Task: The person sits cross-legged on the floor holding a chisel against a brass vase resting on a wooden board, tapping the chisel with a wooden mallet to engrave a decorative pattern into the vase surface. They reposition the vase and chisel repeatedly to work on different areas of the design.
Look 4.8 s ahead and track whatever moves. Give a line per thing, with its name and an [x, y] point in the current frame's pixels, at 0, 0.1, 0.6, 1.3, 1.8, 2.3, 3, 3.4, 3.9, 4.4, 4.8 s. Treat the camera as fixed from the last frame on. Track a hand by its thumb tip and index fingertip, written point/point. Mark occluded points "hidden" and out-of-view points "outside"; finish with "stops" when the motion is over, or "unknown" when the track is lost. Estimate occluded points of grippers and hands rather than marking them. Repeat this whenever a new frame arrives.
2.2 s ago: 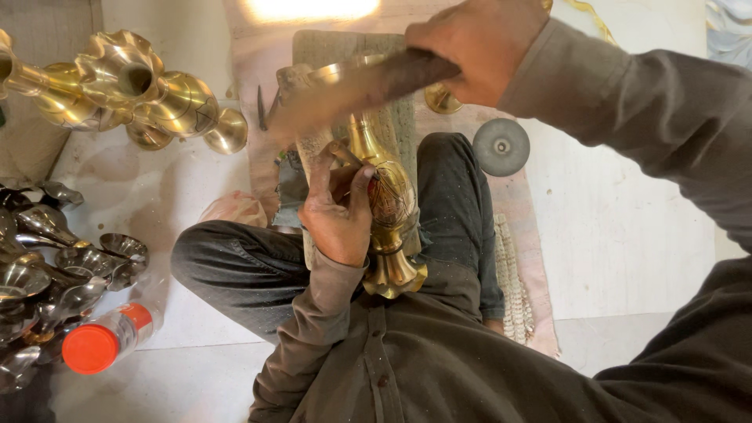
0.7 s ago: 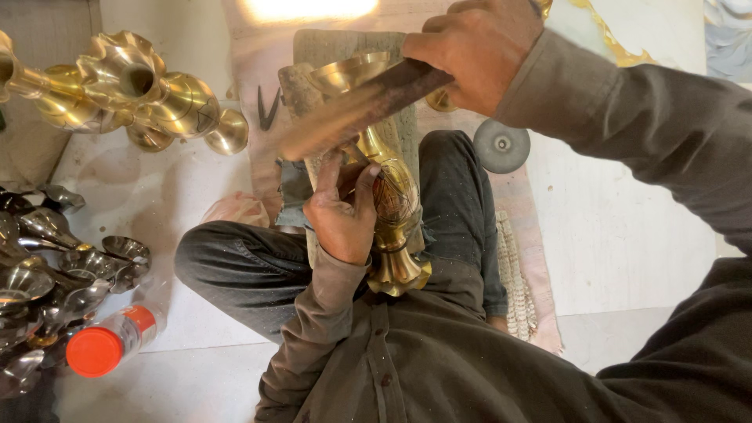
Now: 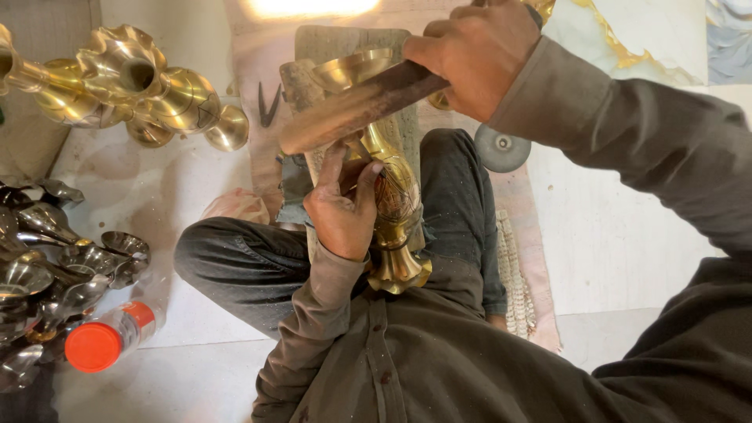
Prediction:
wooden mallet stick: [382, 93] [367, 57] [366, 54] [365, 61] [369, 42] [375, 51] [372, 53] [372, 104] [368, 102] [368, 106] [376, 119]
right hand: [443, 82]/[414, 58] [429, 94]/[411, 58] [428, 91]/[409, 63] [424, 94]/[405, 69] [418, 97]/[403, 59] [414, 99]/[400, 68] [418, 104]/[406, 74] [419, 100]/[404, 75] [431, 105]/[406, 74] [428, 107]/[404, 75] [419, 108]/[399, 72]

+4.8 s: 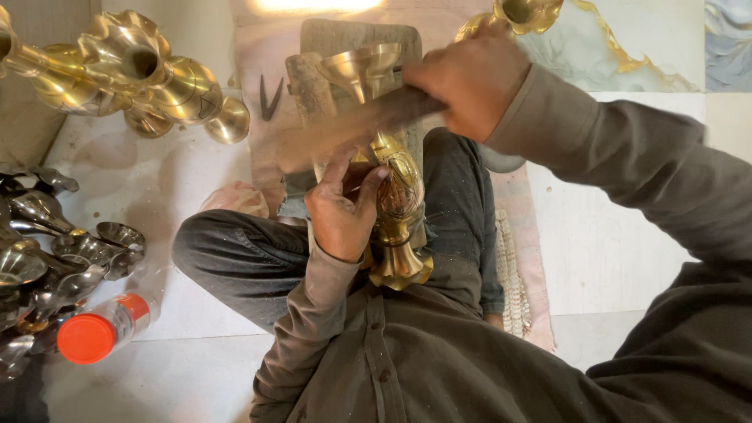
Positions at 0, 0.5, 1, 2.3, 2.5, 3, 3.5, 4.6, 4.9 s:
wooden mallet stick: [378, 115] [382, 118] [379, 115] [371, 83] [371, 106] [368, 100] [367, 94] [379, 85] [367, 115]
right hand: [421, 106]/[403, 69] [427, 106]/[402, 75] [435, 109]/[408, 89] [424, 113]/[403, 80] [426, 112]/[404, 78] [425, 113]/[408, 84] [423, 113]/[403, 76] [419, 116]/[406, 79] [412, 118]/[401, 82]

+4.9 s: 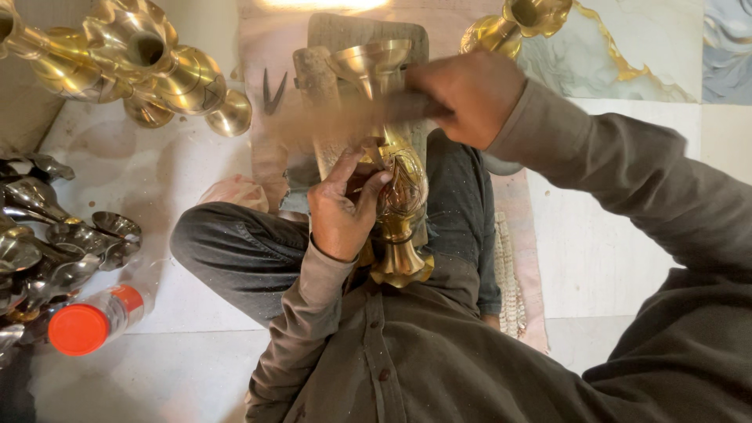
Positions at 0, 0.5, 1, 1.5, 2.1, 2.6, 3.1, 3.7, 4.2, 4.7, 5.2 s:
wooden mallet stick: [370, 113] [383, 123] [390, 60] [394, 53] [381, 120] [382, 121] [384, 123] [376, 110] [381, 119] [382, 125] [382, 127]
right hand: [415, 117]/[405, 80] [423, 113]/[404, 81] [420, 117]/[409, 92] [423, 112]/[414, 85] [441, 115]/[415, 94] [436, 112]/[416, 94] [440, 116]/[414, 91] [439, 113]/[421, 87] [436, 116]/[415, 85] [439, 120]/[415, 97] [435, 116]/[415, 97]

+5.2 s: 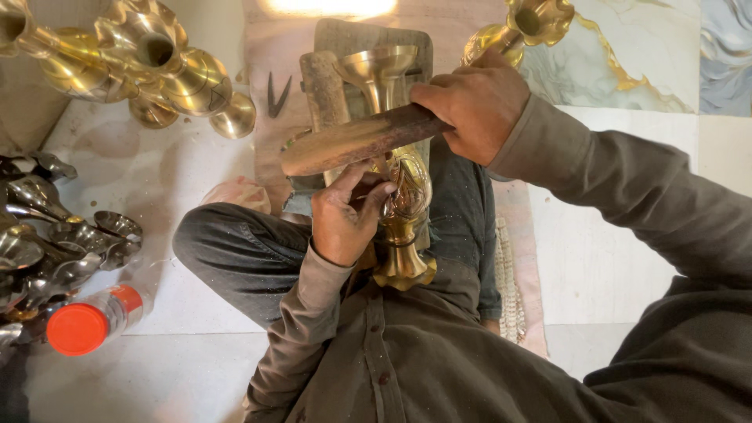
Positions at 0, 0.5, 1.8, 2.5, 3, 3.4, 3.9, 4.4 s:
wooden mallet stick: [384, 132] [383, 139] [432, 95] [433, 25] [386, 21] [442, 91] [461, 203] [477, 194]
small metal chisel: [383, 168] [384, 172] [322, 176] [383, 259] [373, 257] [331, 203] [427, 182] [434, 188]
engraved brass vase: [403, 183] [403, 183] [403, 183] [388, 176] [384, 178] [391, 208] stops
left hand: [390, 186]/[380, 155] [389, 190]/[379, 157] [327, 170]/[309, 152] [407, 248]/[398, 222] [392, 249]/[382, 232] [355, 200]/[341, 180] [412, 198]/[443, 166] [411, 202]/[445, 173]
right hand: [437, 122]/[418, 103] [431, 128]/[415, 111] [446, 128]/[452, 96] [363, 15]/[364, 25] [344, 42]/[362, 6] [423, 139]/[440, 113] [471, 235]/[479, 189] [490, 236]/[498, 188]

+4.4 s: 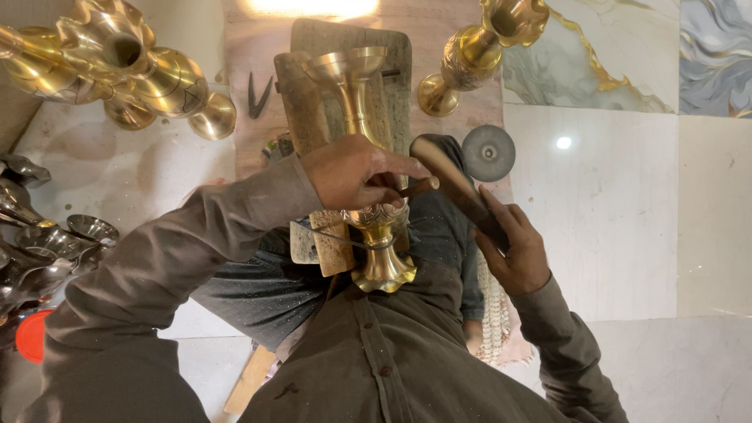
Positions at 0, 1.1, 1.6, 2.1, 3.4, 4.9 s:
wooden mallet stick: [462, 194] [500, 203] [511, 202] [530, 191] [483, 191] [562, 167]
right hand: [475, 236]/[482, 188] [504, 234]/[522, 194] [503, 231]/[523, 192] [497, 230]/[521, 192] [498, 226]/[512, 187] [497, 218]/[525, 180]

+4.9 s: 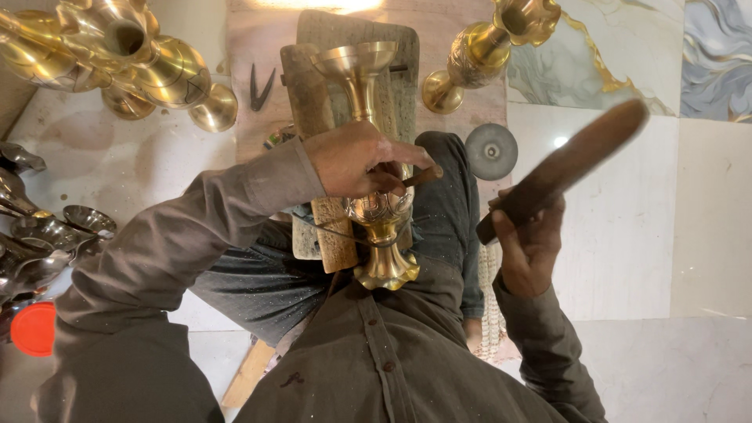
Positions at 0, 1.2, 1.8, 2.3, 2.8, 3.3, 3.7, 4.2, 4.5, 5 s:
wooden mallet stick: [564, 168] [534, 178] [522, 182] [558, 156] [508, 177] [480, 167] [508, 171] [476, 162] [504, 161] [537, 138]
small metal chisel: [421, 177] [418, 176] [419, 172] [418, 173] [418, 171] [415, 171] [418, 169] [414, 168] [416, 164] [414, 162]
left hand: [400, 192]/[433, 162] [397, 190]/[428, 159] [398, 187]/[430, 155] [396, 187]/[430, 156] [399, 187]/[430, 153] [396, 180]/[424, 152] [398, 181]/[427, 148] stops
right hand: [498, 217]/[527, 180] [498, 215]/[525, 177] [508, 208]/[532, 169] [509, 205]/[527, 169] [506, 204]/[528, 159] [505, 202]/[512, 159] [505, 197]/[524, 152] [500, 194]/[506, 159] [506, 193]/[520, 150] [507, 188]/[525, 144]

